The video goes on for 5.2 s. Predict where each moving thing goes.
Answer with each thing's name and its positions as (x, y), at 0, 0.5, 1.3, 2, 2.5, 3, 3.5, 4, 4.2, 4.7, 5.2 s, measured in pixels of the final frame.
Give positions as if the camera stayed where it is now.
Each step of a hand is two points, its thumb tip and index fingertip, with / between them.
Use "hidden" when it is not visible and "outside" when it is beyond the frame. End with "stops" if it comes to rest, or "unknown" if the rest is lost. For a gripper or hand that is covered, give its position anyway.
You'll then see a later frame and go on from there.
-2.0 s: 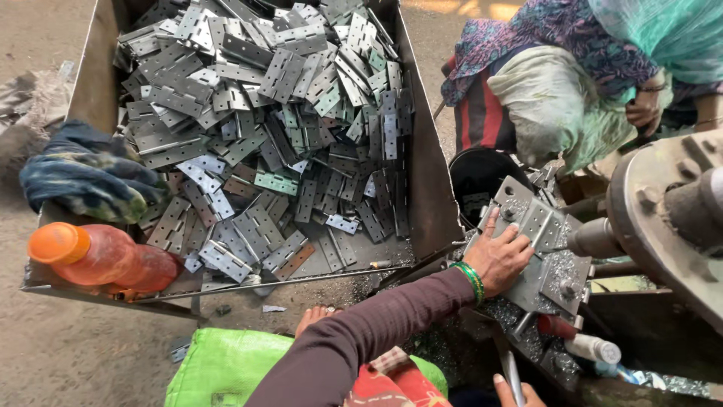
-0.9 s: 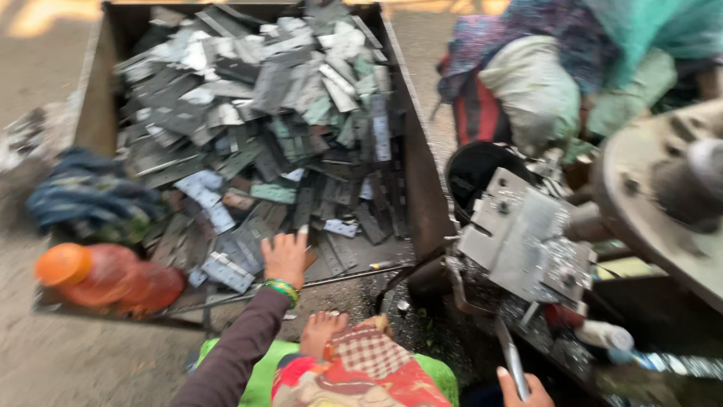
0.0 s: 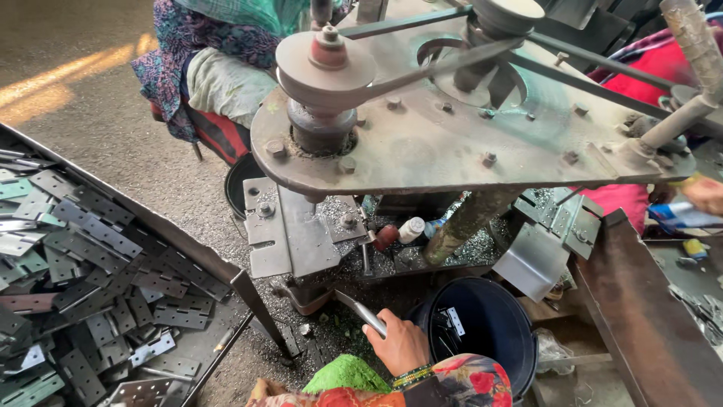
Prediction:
metal drill press lever: (361, 312) (363, 317) (372, 313) (371, 314) (370, 312) (371, 308) (373, 305) (372, 313) (375, 306) (375, 309) (373, 316)
steel hinge: hidden hidden (318, 245) (319, 236) (318, 234) (315, 223) (316, 223) (315, 219) (312, 208) (312, 205) (308, 196)
left hand: (287, 382)/(285, 373) (279, 388)/(281, 371) (349, 285)/(327, 246) (324, 257)/(309, 232) (312, 267)/(307, 245) (312, 250)/(308, 230) (315, 257)/(310, 237) (310, 247)/(308, 231) (311, 239)/(307, 227) (308, 233)/(306, 219) (313, 221)/(304, 194)
right hand: (365, 327)/(380, 327) (361, 326)/(376, 327) (374, 328)/(389, 330) (373, 330)/(391, 339) (374, 326)/(388, 330) (375, 325)/(390, 330) (375, 321)/(390, 324) (373, 324)/(387, 331) (378, 322)/(392, 326) (379, 326)/(394, 330) (372, 325)/(389, 334)

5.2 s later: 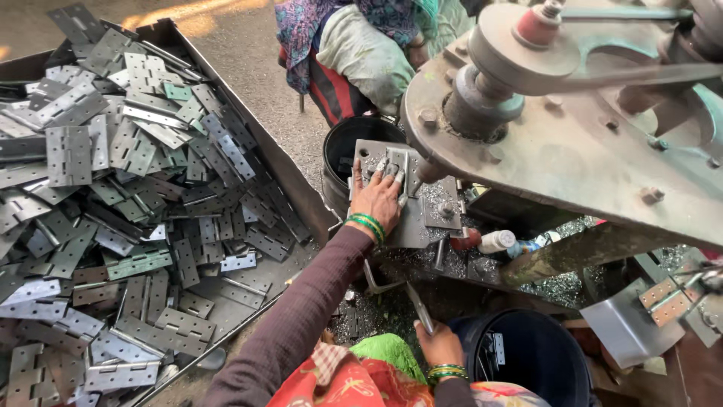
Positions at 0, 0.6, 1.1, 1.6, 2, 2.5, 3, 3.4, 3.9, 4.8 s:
metal drill press lever: (420, 309) (429, 299) (430, 301) (432, 298) (424, 306) (433, 297) (432, 299) (432, 298) (432, 296) (426, 307)
steel hinge: (403, 173) (417, 245) (416, 227) (406, 213) (405, 221) (410, 219) (410, 221) (407, 224) (404, 214) (406, 213)
left hand: (400, 199)/(399, 170) (390, 258)/(400, 242) (422, 255)/(418, 233) (411, 238)/(395, 201) (417, 250)/(394, 209) (420, 247)/(398, 214) (421, 244)/(392, 214) (413, 248)/(395, 220) (409, 238)/(394, 202) (402, 241)/(397, 207)
right hand: (417, 317)/(431, 332) (426, 313)/(440, 323) (426, 312)/(440, 323) (431, 312)/(445, 321) (420, 321)/(432, 329) (430, 311)/(443, 320) (429, 311)/(442, 321) (428, 309)/(442, 320) (430, 308)/(444, 316) (423, 320)/(435, 328)

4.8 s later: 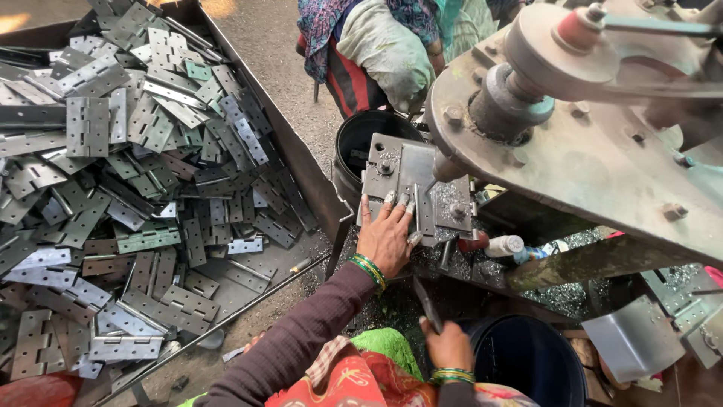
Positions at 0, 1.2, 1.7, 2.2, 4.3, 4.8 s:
steel hinge: (416, 210) (416, 181) (416, 174) (418, 169) hidden hidden
left hand: (409, 238)/(407, 204) (406, 209)/(406, 189) (406, 199)/(405, 190) (407, 197)/(408, 191) (199, 300)/(213, 272) (258, 263)/(263, 240)

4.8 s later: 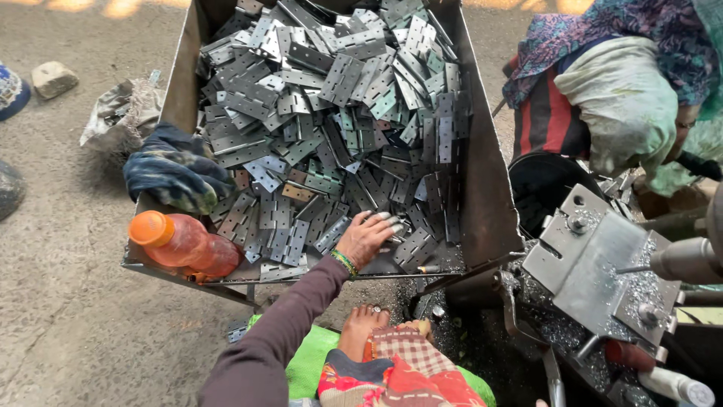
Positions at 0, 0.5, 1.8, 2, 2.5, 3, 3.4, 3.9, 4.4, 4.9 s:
metal drill press lever: hidden (545, 382) (534, 388) (534, 386) (536, 372) (532, 377) (521, 378) (522, 377) (536, 378) (535, 377)
steel hinge: hidden hidden (495, 254) (555, 284) (567, 276) (574, 276) (576, 277) (576, 282) (575, 282) (576, 273)
left hand: (383, 244)/(399, 227) (364, 263)/(371, 245) (489, 267)/(483, 247) (556, 281)/(559, 249) (554, 309)/(573, 271) (552, 308)/(569, 275) (558, 309)/(570, 279) (553, 307)/(570, 278) (549, 309)/(564, 283) (548, 293)/(564, 272)

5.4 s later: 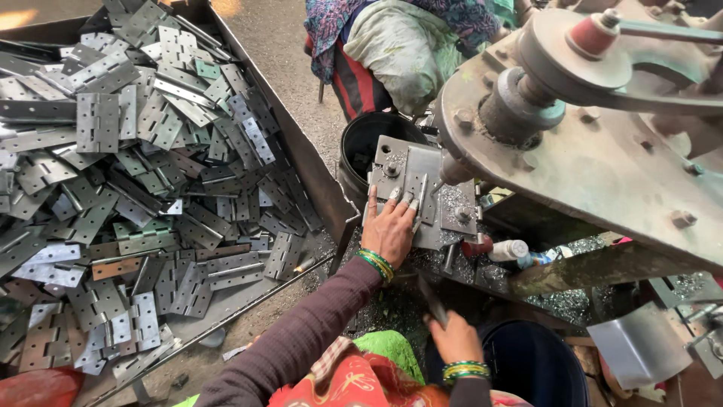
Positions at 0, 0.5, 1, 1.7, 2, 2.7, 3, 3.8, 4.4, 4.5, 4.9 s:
steel hinge: (421, 198) (421, 197) (422, 184) (424, 173) (421, 193) (414, 215) (418, 225) (420, 218) (418, 213) stops
left hand: (404, 222)/(410, 205) (405, 217)/(410, 202) (409, 206)/(412, 193) (413, 191)/(416, 170) (421, 231)/(414, 189) (435, 254)/(432, 223) (416, 249)/(414, 219) (414, 248)/(410, 218) (409, 240)/(407, 217) (409, 239)/(407, 218) (408, 233)/(408, 214)

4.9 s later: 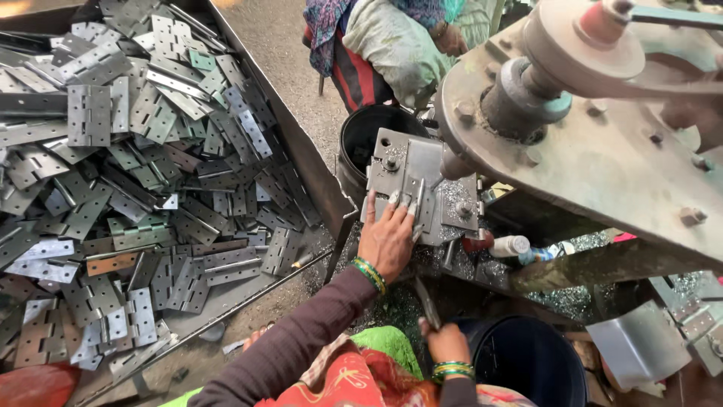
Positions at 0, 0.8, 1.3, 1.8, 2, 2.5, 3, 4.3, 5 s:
steel hinge: (418, 203) (423, 178) (422, 183) (422, 182) (422, 182) (424, 175) (425, 175) (423, 168) (424, 168)
left hand: (407, 229)/(408, 210) (408, 206)/(411, 188) (406, 215)/(410, 199) (410, 215)/(409, 199) (411, 215)/(408, 199) (411, 206)/(410, 192) (412, 202)/(413, 190) (408, 198)/(410, 187) (412, 207)/(412, 194)

